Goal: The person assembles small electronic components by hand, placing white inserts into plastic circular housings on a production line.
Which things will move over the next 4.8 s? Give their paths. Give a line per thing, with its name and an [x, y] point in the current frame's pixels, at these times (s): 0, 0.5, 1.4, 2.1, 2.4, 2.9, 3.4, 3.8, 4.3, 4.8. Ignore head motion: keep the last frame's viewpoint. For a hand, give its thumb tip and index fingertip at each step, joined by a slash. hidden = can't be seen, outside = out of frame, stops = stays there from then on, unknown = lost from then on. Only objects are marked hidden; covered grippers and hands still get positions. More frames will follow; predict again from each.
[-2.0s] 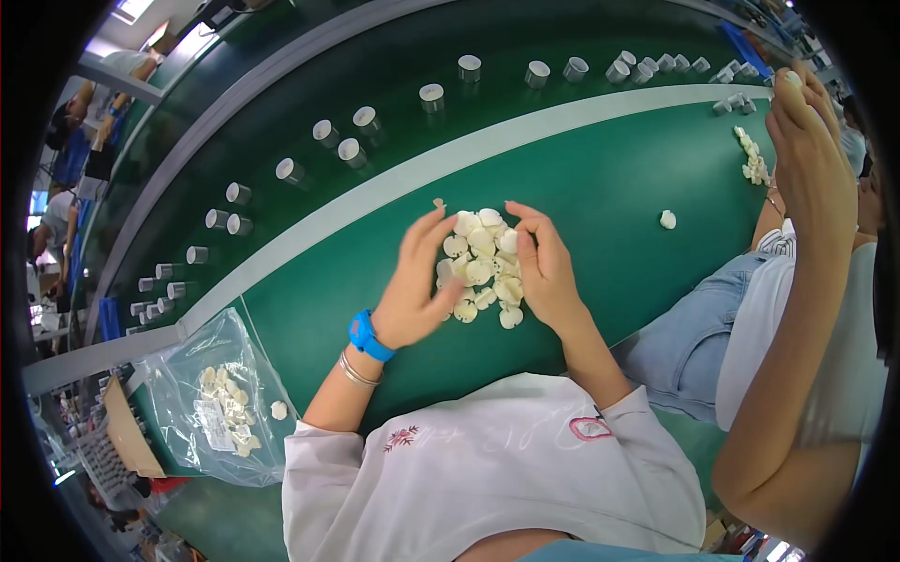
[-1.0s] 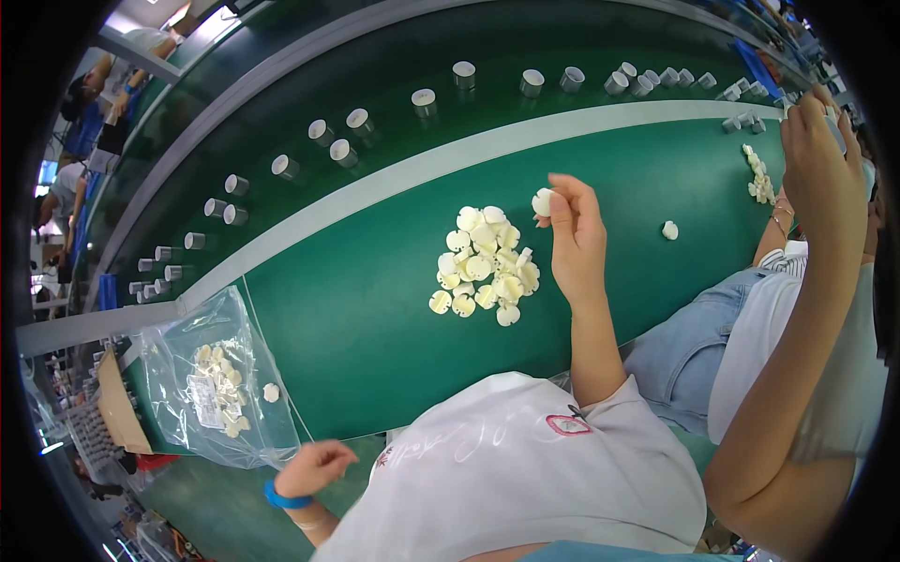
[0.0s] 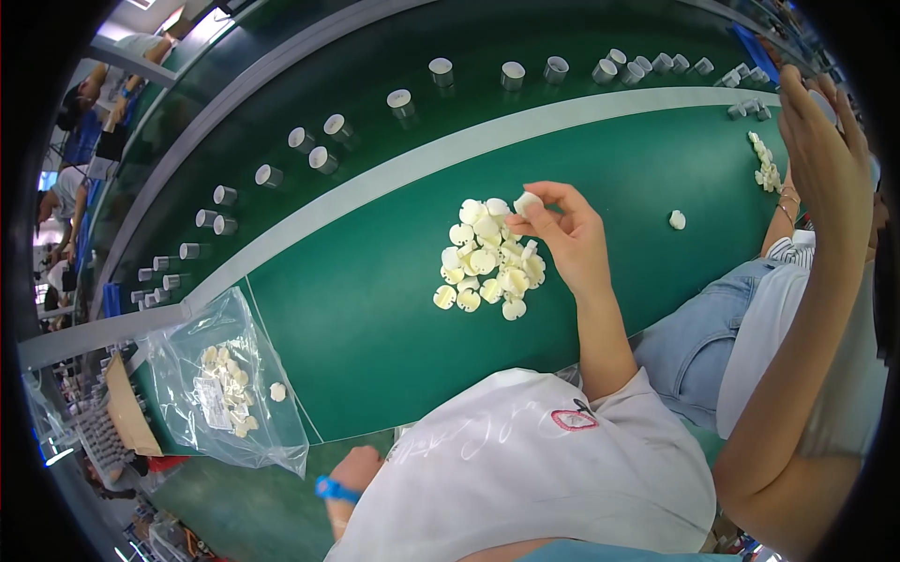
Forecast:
grey circular plastic housing: [555, 69] [555, 69] [495, 172] [497, 173] [491, 179] [431, 125] [416, 98] [407, 103] [394, 109] [394, 109]
grey circular plastic housing: [633, 72] [633, 72] [633, 72] [633, 72] [633, 72] [633, 72] [633, 72] [633, 72] [594, 78] [526, 96]
white round insert: [527, 205] [559, 187] [507, 169] [497, 172] [491, 179] [431, 121] [416, 95] [407, 99] [394, 105] [394, 105]
white round insert: hidden hidden hidden hidden hidden hidden [491, 187] [542, 177] [607, 157] [562, 160]
left hand: [380, 461]/[377, 456] [525, 92]/[505, 58] [497, 196]/[502, 156] [493, 193]/[505, 157] [487, 188]/[500, 162] [448, 145]/[439, 109] [422, 112]/[412, 92] [499, 87]/[491, 51] [578, 96]/[567, 70] [482, 109]/[502, 98]
right hand: [538, 204]/[529, 186] [557, 198]/[553, 189] [521, 178]/[520, 175] [508, 179]/[510, 161] [503, 186]/[508, 176] [495, 220]/[497, 198] [492, 224]/[501, 218] [535, 178]/[533, 167] [603, 157]/[604, 140] [565, 161]/[563, 147]

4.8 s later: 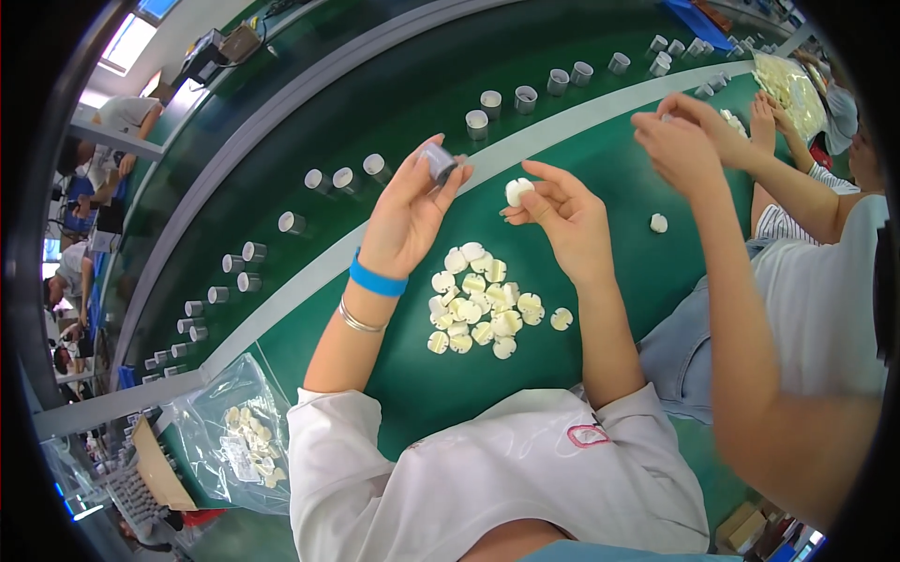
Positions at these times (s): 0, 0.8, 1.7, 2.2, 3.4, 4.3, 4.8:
grey circular plastic housing: [439, 163] [461, 221] [471, 214] [460, 225] [467, 223] [356, 165] [345, 176]
white round insert: [519, 192] [464, 220] [472, 216] [463, 225] [468, 223] [354, 163] [343, 174]
white round insert: [561, 319] [561, 319] [561, 319] [561, 319] [561, 319] [561, 319] [571, 270]
left hand: [428, 160]/[446, 142] [468, 233]/[473, 199] [473, 218]/[477, 201] [469, 226]/[472, 208] [471, 234]/[476, 207] [369, 174]/[354, 160] [399, 162]/[369, 140]
right hand: [522, 193]/[517, 178] [483, 214]/[491, 205] [485, 217]/[486, 205] [480, 224]/[482, 213] [483, 223]/[487, 218] [563, 308]/[565, 274] [574, 283]/[572, 271]

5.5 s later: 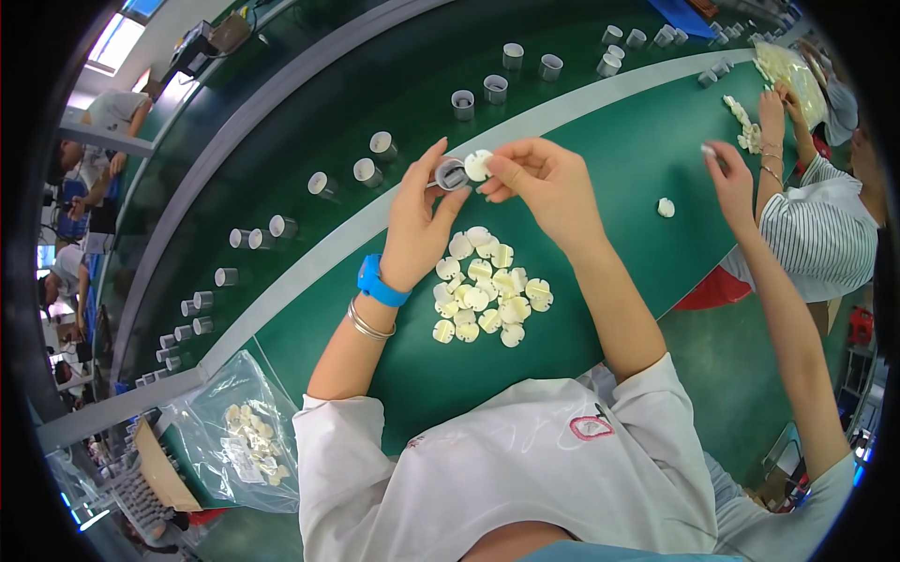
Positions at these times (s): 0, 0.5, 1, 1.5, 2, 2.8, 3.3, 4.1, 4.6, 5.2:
grey circular plastic housing: [451, 174] [460, 189] [454, 196] [437, 173] [375, 124] [302, 172] stops
grey circular plastic housing: [463, 104] [463, 104] [463, 104] [463, 104] [463, 104] [467, 167] [470, 177] [471, 191] [368, 166] [351, 180]
grey circular plastic housing: [495, 89] [495, 89] [495, 89] [495, 89] [495, 89] [495, 89] [495, 89] [495, 89] [495, 89] [389, 140]
white round insert: [478, 166] [464, 188] [457, 196] [442, 171] [375, 122] [298, 170] stops
white round insert: hidden hidden hidden [479, 236] [476, 228] [500, 164] [475, 179] [475, 190] [369, 165] [350, 177]
white round insert: hidden hidden hidden hidden hidden [466, 246] [466, 246] [466, 246] [466, 246] [469, 208]
left hand: [463, 193]/[454, 150] [467, 205]/[463, 168] [461, 200]/[465, 181] [454, 185]/[442, 154] [383, 129]/[367, 114] [472, 191]/[462, 151] [478, 197]/[478, 160] [474, 196]/[479, 175] [382, 177]/[370, 154] [410, 145]/[385, 131]
right hand: [491, 161]/[488, 159] [474, 182]/[481, 179] [471, 197]/[474, 186] [488, 197]/[494, 180] [478, 235]/[473, 222] [508, 168]/[503, 158] [489, 183]/[493, 176] [482, 196]/[489, 181] [477, 247]/[456, 238] [476, 208]/[477, 200]

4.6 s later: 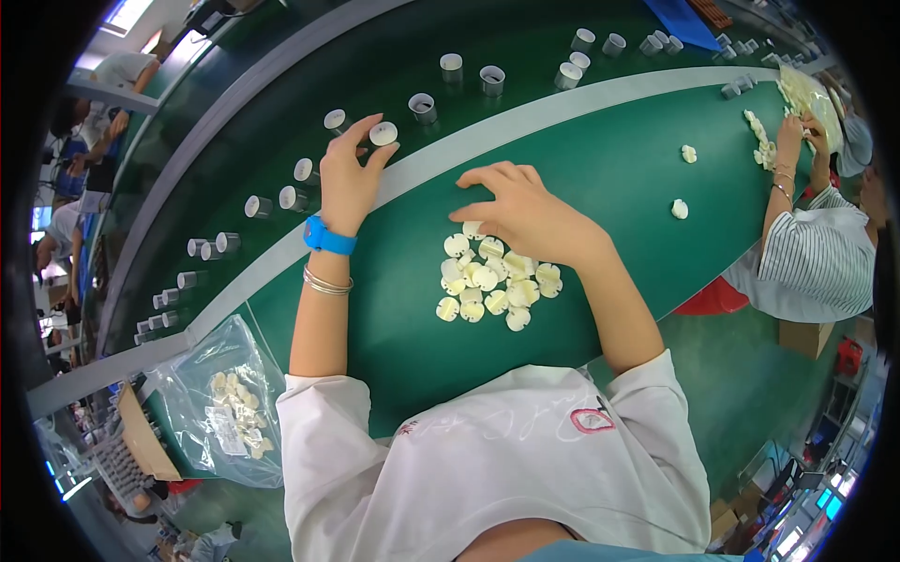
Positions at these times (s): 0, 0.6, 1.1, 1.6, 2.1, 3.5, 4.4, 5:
grey circular plastic housing: [382, 135] [341, 166] [290, 211] stops
grey circular plastic housing: [422, 107] [408, 109] [479, 157] [490, 163] [485, 171] [330, 160] stops
grey circular plastic housing: [492, 80] [492, 80] [492, 80] [492, 80] [492, 80] [470, 142] [481, 165] [475, 173]
white round insert: [382, 133] [340, 164] [286, 210] stops
white round insert: [472, 228] [484, 187] [490, 157] [488, 164] [487, 171] [327, 158] stops
white round insert: hidden [507, 225] [507, 225] [507, 225] [507, 225] [491, 146] [481, 165] [478, 175]
left hand: [392, 148]/[382, 123] [423, 118]/[398, 101] [479, 176]/[479, 137] [484, 186]/[490, 148] [476, 178]/[483, 157] [476, 158]/[473, 124] [481, 176]/[484, 148] [475, 179]/[481, 148]
right hand: [485, 227]/[466, 216] [489, 188]/[490, 179] [503, 163]/[504, 159] [495, 169]/[496, 162] [491, 182]/[496, 173] [503, 150]/[504, 146] [491, 166]/[492, 152] [481, 182]/[492, 166]

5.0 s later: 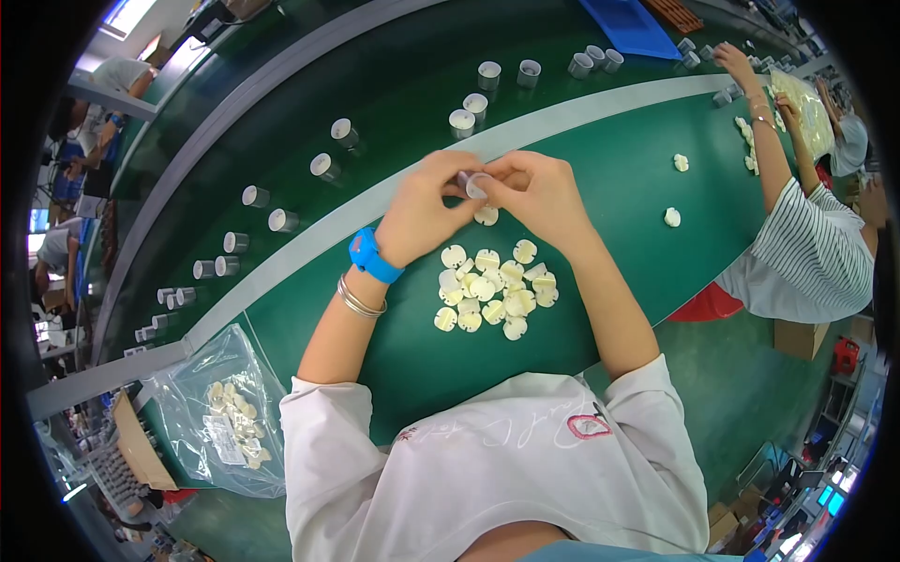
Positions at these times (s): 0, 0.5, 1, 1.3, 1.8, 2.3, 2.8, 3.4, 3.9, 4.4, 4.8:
grey circular plastic housing: [474, 184] [395, 131] [376, 145] stops
grey circular plastic housing: [529, 72] [529, 72] [511, 60] [505, 151] [490, 172] [488, 180] [491, 162] [471, 118] [455, 88] stops
grey circular plastic housing: [579, 65] [579, 65] [579, 65] [579, 65] [579, 65] [579, 65] [579, 65] [579, 65] [543, 96] [516, 154] [515, 160]
white round insert: [477, 185] [395, 129] [373, 142] stops
white round insert: [485, 215] [494, 208] [543, 150] [538, 148] [492, 172] [487, 181] [492, 161] [471, 117] [454, 84] stops
white round insert: [525, 251] [525, 251] [525, 251] [525, 251] [525, 251] [525, 251] [525, 251] [539, 176] [567, 137] [509, 160] [508, 163]
left hand: [473, 190]/[479, 158] [414, 131]/[390, 113] [516, 81]/[502, 62] [501, 171]/[498, 136] [491, 191]/[484, 157] [481, 187]/[484, 165] [490, 180]/[489, 150] [480, 91]/[465, 69] [516, 104]/[514, 87] [503, 181]/[504, 145] [500, 181]/[505, 148]
right hand: [479, 193]/[490, 176] [485, 216]/[501, 203] [551, 156]/[552, 149] [545, 153]/[540, 146] [498, 176]/[502, 171] [496, 183]/[500, 172] [518, 205]/[517, 183] [532, 185]/[533, 173] [571, 141]/[567, 135] [518, 164]/[520, 161] [514, 165]/[513, 164]

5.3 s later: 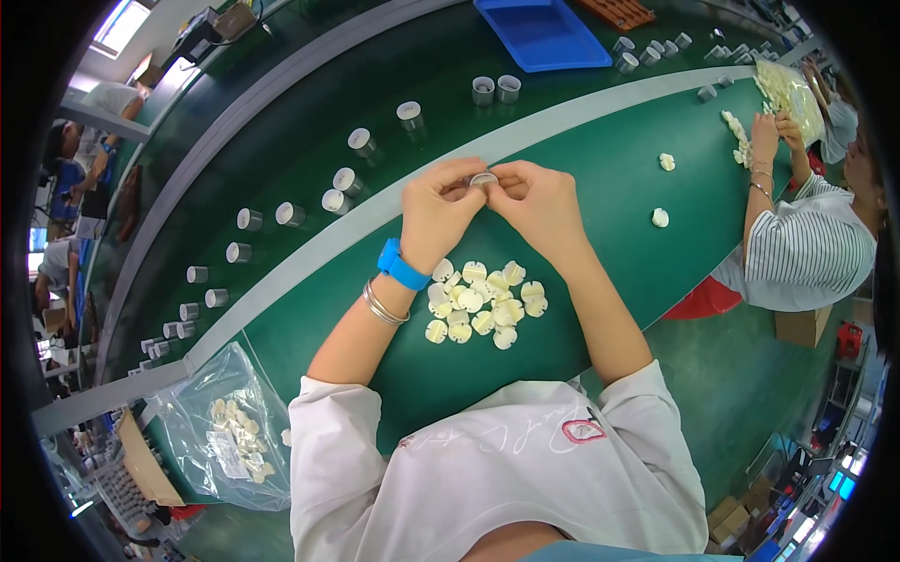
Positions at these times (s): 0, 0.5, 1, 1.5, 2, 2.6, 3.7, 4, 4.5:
grey circular plastic housing: [482, 181] [501, 190] [419, 82] [394, 99] [358, 127] stops
grey circular plastic housing: [482, 90] [482, 90] [482, 90] [482, 90] [455, 118] [460, 165] [470, 178] [470, 177] [477, 180]
white round insert: [482, 180] [500, 188] [419, 79] [394, 94] [355, 123] stops
white round insert: [513, 271] [513, 271] [511, 273] [509, 202] [511, 171] [511, 190] [476, 176] stops
left hand: [479, 189]/[483, 166] [492, 205]/[500, 169] [428, 90]/[410, 75] [430, 104]/[420, 78] [453, 120]/[451, 98] [469, 181]/[466, 143] [475, 189]/[475, 160] stops
right hand: [487, 187]/[492, 176] [493, 187]/[506, 180] [527, 278]/[512, 256] [512, 216]/[501, 206] [523, 169]/[521, 159] [510, 194]/[509, 185] [483, 179]/[486, 170] [487, 179]/[492, 175] [488, 173]/[493, 177]

